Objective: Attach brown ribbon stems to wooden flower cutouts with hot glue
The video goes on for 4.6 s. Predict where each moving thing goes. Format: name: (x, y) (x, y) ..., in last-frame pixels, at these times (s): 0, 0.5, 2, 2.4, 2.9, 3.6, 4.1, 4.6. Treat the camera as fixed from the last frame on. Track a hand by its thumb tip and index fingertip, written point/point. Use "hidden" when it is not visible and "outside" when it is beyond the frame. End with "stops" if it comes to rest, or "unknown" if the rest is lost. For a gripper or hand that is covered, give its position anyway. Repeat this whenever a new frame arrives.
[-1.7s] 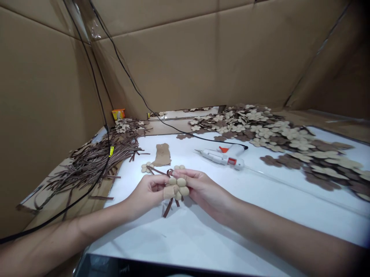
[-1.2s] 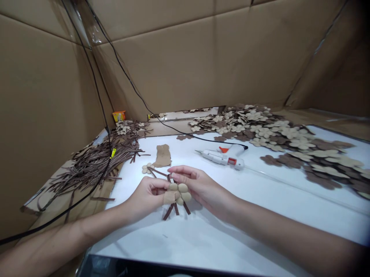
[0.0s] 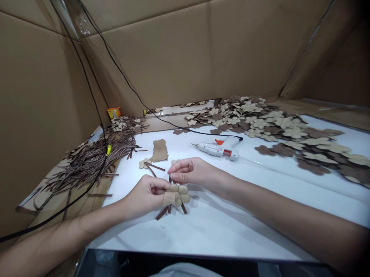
beige flower cutout with brown ribbon stem: (180, 195) (180, 194) (173, 188) (175, 190) (173, 194) stops
folded brown ribbon: (171, 178) (174, 179) (180, 176) (185, 172) (186, 169) (180, 159) (178, 150) (181, 151)
left hand: (182, 197)/(187, 193) (180, 197)/(184, 192) (178, 192)/(178, 193) (176, 191)/(176, 184) (172, 180)/(171, 186) (179, 157)/(179, 161) (178, 145)/(180, 154) (183, 145)/(184, 157)
right hand: (170, 177)/(170, 176) (170, 173)/(178, 181) (175, 164)/(183, 171) (181, 162)/(187, 169) (184, 158)/(188, 166) (177, 149)/(183, 156) (178, 139)/(183, 150) (178, 139)/(181, 149)

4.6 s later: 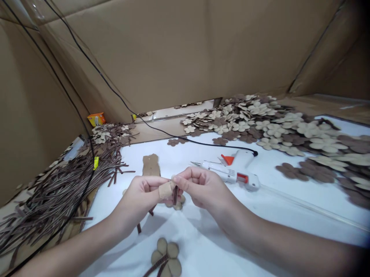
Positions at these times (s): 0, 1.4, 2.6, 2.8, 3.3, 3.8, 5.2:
folded brown ribbon: (175, 193) (147, 189) (153, 199) (156, 199) stops
beige flower cutout: (176, 201) (165, 202) (172, 204) (171, 205) (172, 203) (169, 205) (168, 203)
left hand: (178, 183)/(180, 201) (164, 173)/(160, 183) (169, 203)/(161, 208) (171, 206)/(164, 210) (168, 206)/(165, 210) (169, 203)/(162, 206) (162, 202)/(161, 209)
right hand: (170, 176)/(175, 188) (174, 213)/(159, 194) (177, 211)/(166, 198) (174, 200)/(170, 198) (176, 199)/(176, 208) stops

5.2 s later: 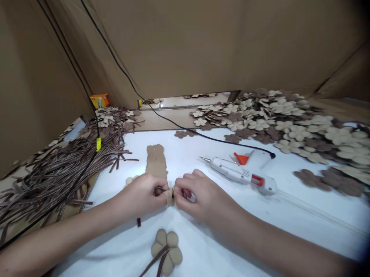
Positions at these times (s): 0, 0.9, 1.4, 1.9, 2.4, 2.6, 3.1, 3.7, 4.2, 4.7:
left hand: (168, 195)/(165, 202) (165, 192)/(161, 199) (163, 192)/(158, 199) (167, 191)/(162, 198) (168, 192)/(162, 200) (169, 192)/(162, 199) (173, 192)/(164, 199) (171, 193)/(163, 198) (169, 192)/(160, 195) (170, 193)/(160, 196)
right hand: (182, 195)/(183, 203) (186, 201)/(174, 194) (188, 203)/(175, 195) (190, 201)/(179, 194) (191, 196)/(179, 191) (191, 195)/(181, 194) (194, 194)/(181, 193) stops

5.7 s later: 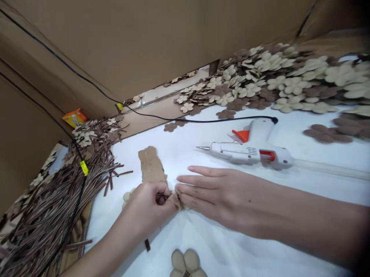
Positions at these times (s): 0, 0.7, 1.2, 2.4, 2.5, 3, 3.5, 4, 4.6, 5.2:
folded brown ribbon: (165, 197) (165, 196) (164, 195) (166, 204) (167, 205) (167, 253) (168, 252) (177, 222) (189, 245) (153, 229)
beige flower cutout: (180, 199) (182, 200) (181, 200) (183, 205) (183, 206) (176, 229) (176, 228) (180, 203) (185, 221) (152, 203)
left hand: (174, 201)/(164, 209) (173, 201)/(164, 209) (175, 198)/(165, 208) (175, 185)/(163, 204) (170, 185)/(157, 202) (167, 202)/(161, 213) (181, 231)/(179, 235) (171, 202)/(185, 201) (198, 229)/(186, 223) (169, 203)/(158, 212)
right hand: (200, 205)/(181, 200) (200, 206)/(188, 199) (196, 205)/(185, 203) (193, 213)/(182, 193) (192, 213)/(183, 197) (189, 226)/(179, 220) (186, 222)/(181, 219) (194, 211)/(182, 179) (194, 229)/(178, 189) (189, 270)/(188, 249)

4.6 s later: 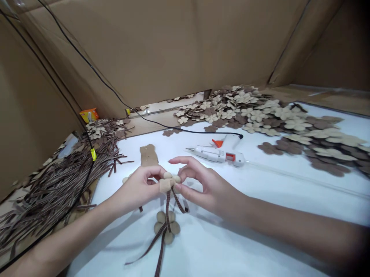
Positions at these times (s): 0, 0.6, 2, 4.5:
beige flower cutout with brown ribbon stem: (166, 225) (167, 225) (169, 189) hidden
folded brown ribbon: (172, 199) (150, 185) (163, 208) hidden
beige flower cutout: (171, 182) (153, 167) (165, 186) hidden
left hand: (178, 184)/(171, 186) (163, 166)/(155, 174) (174, 193)/(166, 176) (101, 111)/(89, 107)
right hand: (176, 184)/(169, 164) (170, 212)/(171, 205) (169, 179)/(169, 171) unknown

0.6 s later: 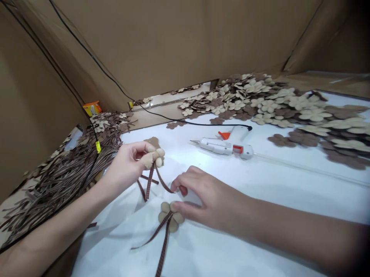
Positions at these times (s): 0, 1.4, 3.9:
beige flower cutout with brown ribbon stem: (171, 215) (173, 181) hidden
folded brown ribbon: (154, 175) (167, 198) hidden
beige flower cutout: (157, 158) (170, 177) hidden
left hand: (168, 157)/(159, 165) (178, 183)/(171, 168) (104, 103)/(91, 99)
right hand: (174, 202)/(175, 196) (174, 170)/(173, 162) unknown

